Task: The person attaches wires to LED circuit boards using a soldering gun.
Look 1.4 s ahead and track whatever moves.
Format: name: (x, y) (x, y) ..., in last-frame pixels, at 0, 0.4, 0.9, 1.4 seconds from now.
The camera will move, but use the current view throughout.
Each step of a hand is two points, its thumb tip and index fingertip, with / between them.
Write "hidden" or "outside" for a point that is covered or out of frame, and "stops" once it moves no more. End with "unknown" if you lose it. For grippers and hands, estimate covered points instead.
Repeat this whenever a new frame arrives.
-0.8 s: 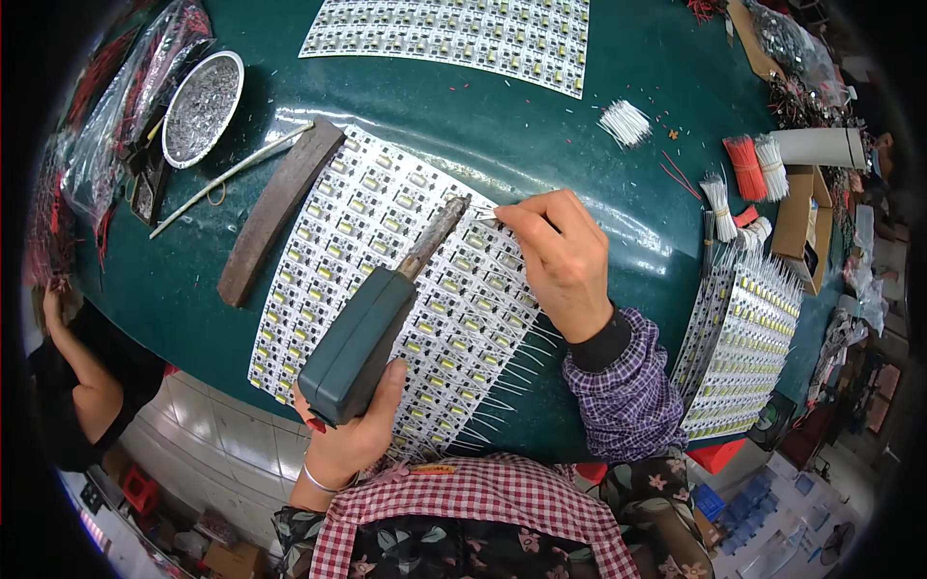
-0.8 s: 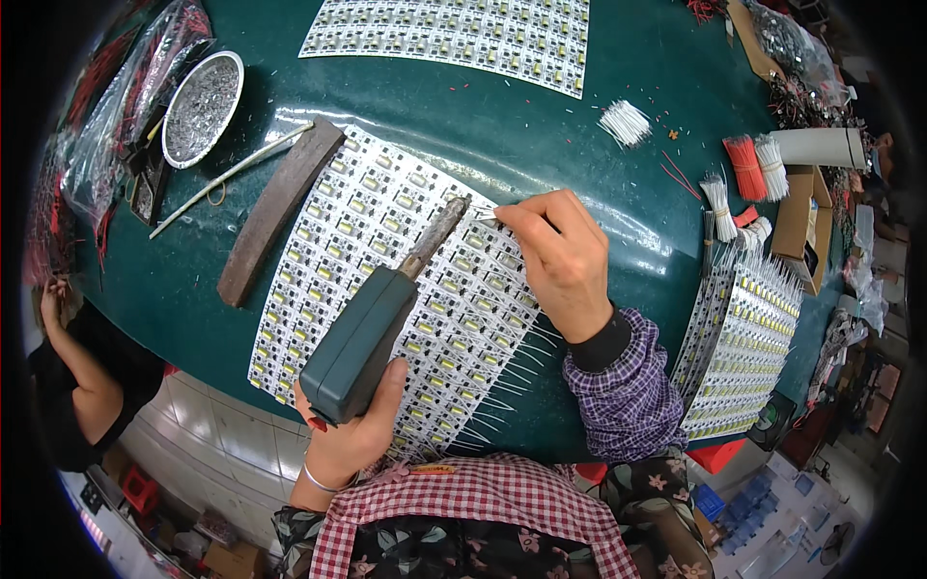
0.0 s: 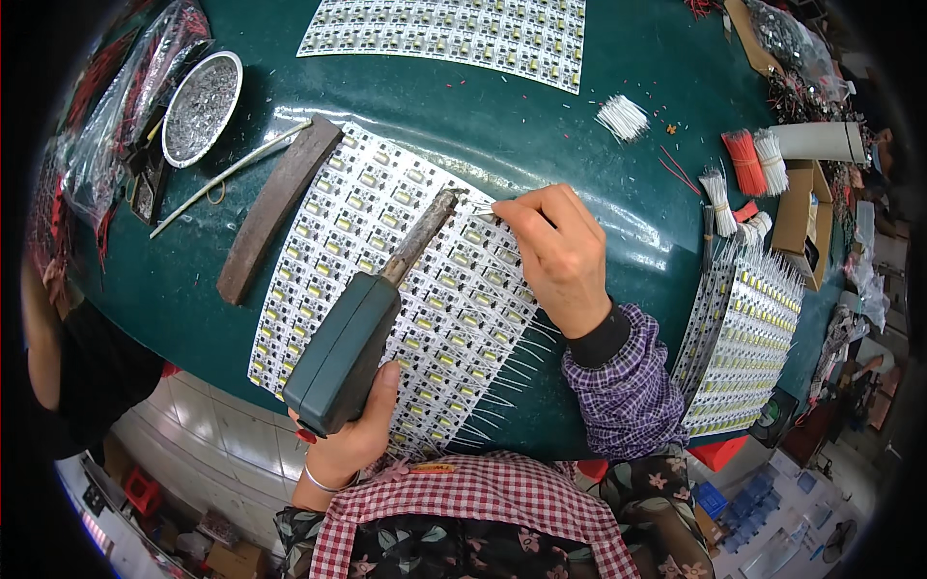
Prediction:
left hand: (383, 372)/(364, 337) (377, 369)/(353, 334) (388, 367)/(376, 352) (397, 368)/(387, 354)
right hand: (524, 226)/(508, 209) (513, 247)/(509, 227) (493, 244)/(490, 225) (492, 241)/(489, 228)

